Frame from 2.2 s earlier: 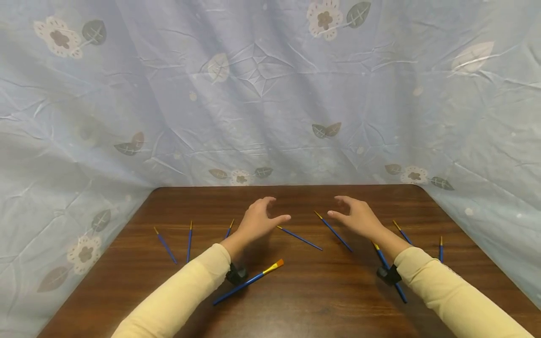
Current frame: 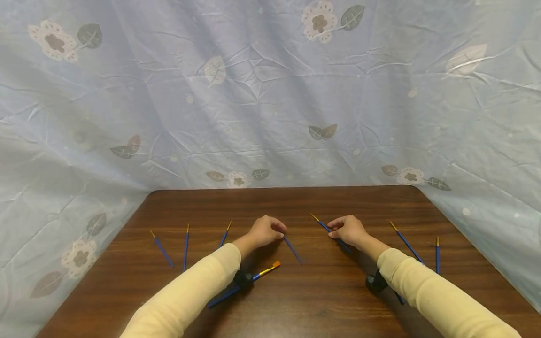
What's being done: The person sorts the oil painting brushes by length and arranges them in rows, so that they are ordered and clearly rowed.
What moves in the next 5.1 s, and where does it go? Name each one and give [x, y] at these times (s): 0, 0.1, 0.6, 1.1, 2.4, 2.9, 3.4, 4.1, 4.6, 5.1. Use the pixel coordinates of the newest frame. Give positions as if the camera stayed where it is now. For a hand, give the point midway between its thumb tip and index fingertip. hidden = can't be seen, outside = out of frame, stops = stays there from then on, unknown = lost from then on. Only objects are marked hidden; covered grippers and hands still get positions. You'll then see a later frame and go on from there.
thin blue paintbrush: [288, 244] [287, 243] [277, 242] [275, 240] [275, 234] [273, 230] [272, 230] [271, 229] [271, 224] [270, 220]
thin blue paintbrush: [330, 232] [331, 232] [332, 233] [333, 233] [333, 233] [334, 232] [335, 232] [335, 232] [334, 224] [327, 217]
left hand: [284, 233] [283, 232] [281, 231] [278, 229] [276, 226] [274, 224] [274, 225] [273, 224] [272, 218] [271, 211]
right hand: [327, 231] [327, 231] [328, 232] [327, 232] [329, 231] [330, 230] [331, 231] [332, 231] [331, 223] [324, 214]

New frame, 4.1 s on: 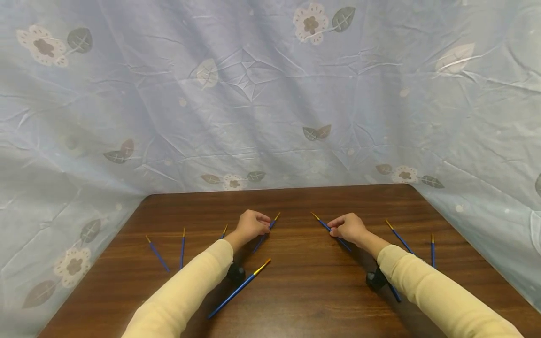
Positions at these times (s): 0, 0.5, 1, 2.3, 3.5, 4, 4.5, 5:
thin blue paintbrush: [268, 231] [267, 225] [267, 222] [266, 211] [272, 209] stops
thin blue paintbrush: [331, 232] [330, 224] [323, 217] [299, 209] [292, 208] stops
left hand: [269, 226] [268, 220] [267, 212] [266, 201] [273, 203] stops
right hand: [328, 231] [328, 223] [320, 214] [296, 204] [289, 204] [288, 206] stops

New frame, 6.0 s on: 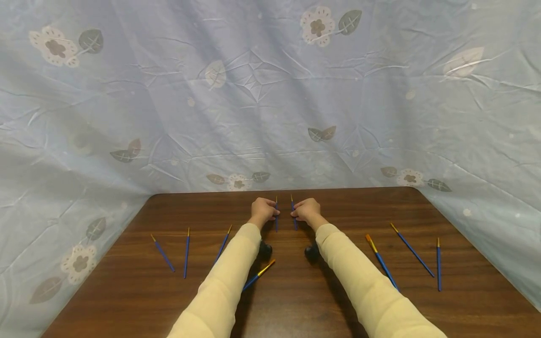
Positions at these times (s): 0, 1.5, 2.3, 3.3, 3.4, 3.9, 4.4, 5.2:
left hand: [277, 209] [282, 209] [251, 218] [227, 234] [226, 234] [225, 238] stops
right hand: [291, 212] [296, 205] [316, 207] [378, 212] [383, 215] [397, 223] [396, 227] [395, 234]

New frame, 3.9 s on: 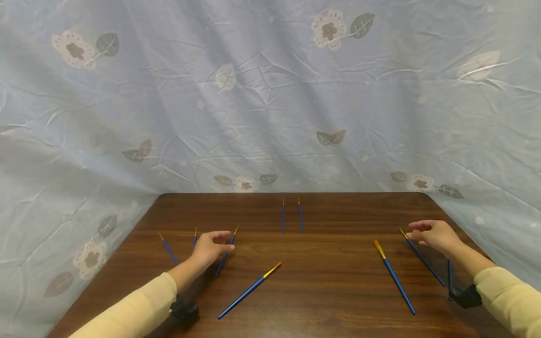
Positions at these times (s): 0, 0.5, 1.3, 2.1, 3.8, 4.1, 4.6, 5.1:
thin blue paintbrush: [227, 252] [227, 252] [228, 251] [228, 252] [231, 244] [232, 242] [237, 236] [244, 229]
thin blue paintbrush: [422, 257] [422, 257] [422, 257] [421, 257] hidden [399, 238] [379, 226] [362, 219]
left hand: [232, 239] [231, 240] [233, 243] [232, 242] [234, 234] [235, 231] [240, 225] [246, 218]
right hand: [406, 229] [406, 233] [405, 240] [406, 242] unknown

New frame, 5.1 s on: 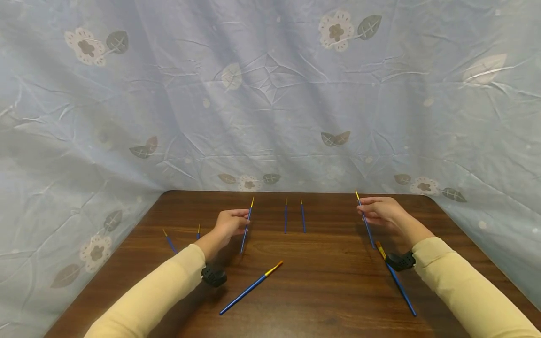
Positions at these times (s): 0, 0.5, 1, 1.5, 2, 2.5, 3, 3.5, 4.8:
thin blue paintbrush: [247, 226] [257, 220] [264, 216] stops
thin blue paintbrush: [364, 220] [349, 217] [330, 214] [320, 214] stops
left hand: [249, 216] [258, 210] [266, 206] [268, 204] [269, 204] [268, 207] stops
right hand: [357, 204] [343, 203] [325, 201] [315, 200] [314, 202] [315, 206] stops

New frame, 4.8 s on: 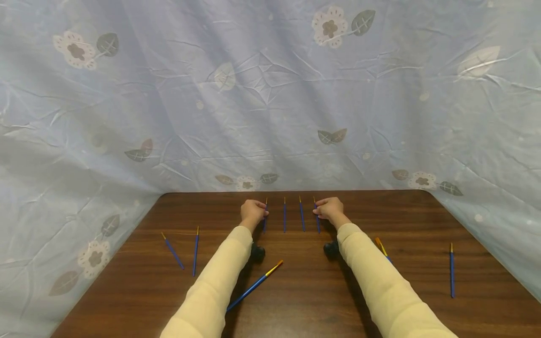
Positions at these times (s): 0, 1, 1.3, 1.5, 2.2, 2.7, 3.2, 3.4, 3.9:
left hand: [265, 210] [265, 209] [266, 209] [266, 209] [261, 209] [243, 212] [219, 218] [210, 221] [193, 226]
right hand: [314, 208] [315, 208] [315, 208] [315, 208] [320, 203] [334, 201] [361, 207] [373, 210] [405, 218]

